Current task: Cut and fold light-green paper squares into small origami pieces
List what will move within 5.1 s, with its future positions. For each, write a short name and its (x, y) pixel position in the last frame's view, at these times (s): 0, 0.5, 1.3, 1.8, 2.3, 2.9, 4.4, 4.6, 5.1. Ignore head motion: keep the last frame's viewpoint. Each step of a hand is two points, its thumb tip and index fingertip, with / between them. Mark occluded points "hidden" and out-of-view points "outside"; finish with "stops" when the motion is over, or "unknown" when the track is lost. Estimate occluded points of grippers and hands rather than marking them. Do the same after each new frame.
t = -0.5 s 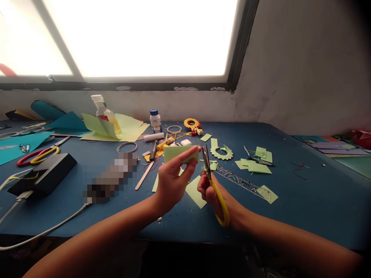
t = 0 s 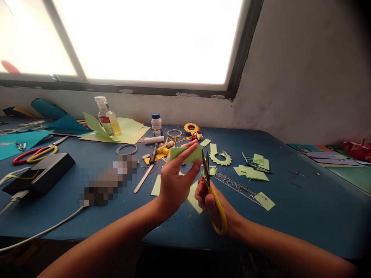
scissors with red and yellow handles: (209, 188) (210, 188) (209, 189) (209, 189) (209, 188) (209, 186) (215, 183) (215, 183) (216, 180)
creased light-green paper square: (186, 155) (188, 157) (188, 159) (188, 158) (188, 159) (187, 158) (195, 163) stops
left hand: (200, 164)/(198, 143) (201, 166)/(199, 147) (202, 169)/(200, 148) (203, 169)/(200, 149) (202, 168)/(200, 147) (202, 166)/(197, 146) (208, 174)/(206, 153) stops
right hand: (208, 195)/(199, 196) (205, 195)/(199, 196) (201, 195)/(198, 196) (208, 195)/(200, 203) (209, 195)/(201, 202) (205, 193)/(201, 201) (205, 185)/(205, 192) (205, 186)/(205, 192) unknown

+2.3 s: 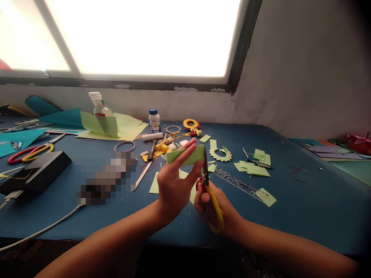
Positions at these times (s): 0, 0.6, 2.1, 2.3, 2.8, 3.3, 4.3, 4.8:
scissors with red and yellow handles: (208, 186) (207, 185) (215, 181) (215, 180) (216, 178) (217, 176) (248, 164) (242, 153)
creased light-green paper square: (185, 156) (184, 155) (193, 160) (193, 160) (192, 160) (191, 158) (196, 165) (191, 163)
left hand: (201, 165)/(198, 143) (200, 163)/(195, 142) (207, 171)/(204, 149) (206, 171)/(205, 149) (206, 171)/(205, 149) (207, 169)/(201, 146) (202, 161)/(203, 155) (196, 162)/(190, 147)
right hand: (207, 193)/(200, 200) (204, 192)/(200, 199) (204, 183)/(204, 190) (204, 184)/(204, 190) unknown

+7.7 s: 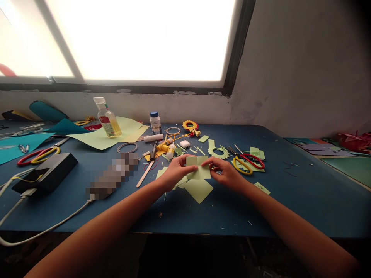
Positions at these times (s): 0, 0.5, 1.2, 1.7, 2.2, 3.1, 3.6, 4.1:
creased light-green paper square: (198, 168) (197, 168) (195, 172) (195, 176) (197, 177) (202, 176) (196, 175) hidden
left hand: (201, 168)/(199, 160) (200, 168)/(198, 165) (201, 171)/(200, 170) (201, 174)/(199, 172) (201, 176)/(200, 173) (197, 164)/(198, 152) unknown
right hand: (211, 171)/(202, 168) (202, 177)/(200, 173) (202, 177)/(199, 176) (204, 180)/(198, 179) (206, 181)/(199, 180) (199, 182)/(201, 183) (197, 180)/(201, 183) unknown

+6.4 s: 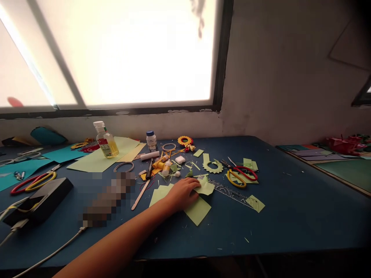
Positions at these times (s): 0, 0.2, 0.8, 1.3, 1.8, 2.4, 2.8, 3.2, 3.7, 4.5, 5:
creased light-green paper square: (205, 185) (204, 185) (204, 187) (205, 187) (194, 175) (195, 182) (203, 199) (206, 203) (207, 209) stops
left hand: (197, 195)/(203, 189) (196, 194)/(202, 188) (196, 194)/(202, 188) (196, 194)/(202, 188) (192, 181)/(193, 183) (190, 179)/(194, 180) (196, 191)/(198, 186) (197, 201)/(201, 195) (197, 203)/(201, 203) (199, 203)/(200, 208) (195, 204)/(200, 207)
right hand: (191, 249)/(186, 238) (190, 244)/(185, 234) (192, 241)/(187, 232) unknown

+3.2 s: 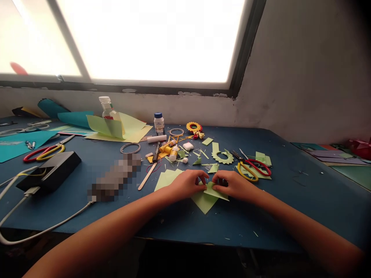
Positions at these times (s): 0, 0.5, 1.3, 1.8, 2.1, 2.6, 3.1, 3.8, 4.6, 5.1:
left hand: (205, 188)/(209, 182) (206, 190)/(209, 190) (207, 190)/(207, 194) (203, 191)/(208, 194) (201, 194)/(209, 193) (213, 200)/(212, 200) (207, 200)/(212, 201) unknown
right hand: (214, 187)/(213, 186) (217, 190)/(212, 192) (218, 193)/(212, 196) (220, 196)/(212, 195) (226, 187)/(223, 189) (219, 196)/(216, 198) (216, 191)/(218, 192) (215, 190)/(218, 190) stops

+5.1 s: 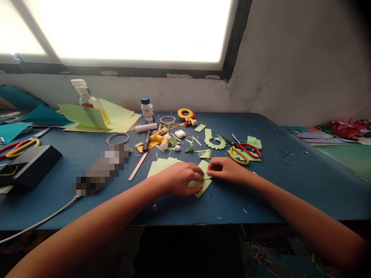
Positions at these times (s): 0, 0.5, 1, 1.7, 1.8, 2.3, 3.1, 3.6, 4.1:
creased light-green paper square: (202, 172) (203, 172) (205, 172) (209, 171) (208, 171) (204, 170) (206, 173) (194, 180) (195, 176)
left hand: (201, 187)/(205, 186) (201, 188)/(207, 183) (203, 189)/(207, 185) (202, 183)/(204, 185) (204, 182)/(205, 182) (204, 177)/(206, 170) (204, 181)/(207, 181) (187, 182)/(195, 185) (192, 183)/(195, 183)
right hand: (208, 173)/(210, 174) (208, 173)/(210, 174) (213, 177)/(208, 177) (223, 181)/(217, 181) (220, 180)/(218, 181) (207, 176)/(211, 170) (216, 172)/(205, 166) (204, 185)/(199, 187) (201, 181)/(199, 181)

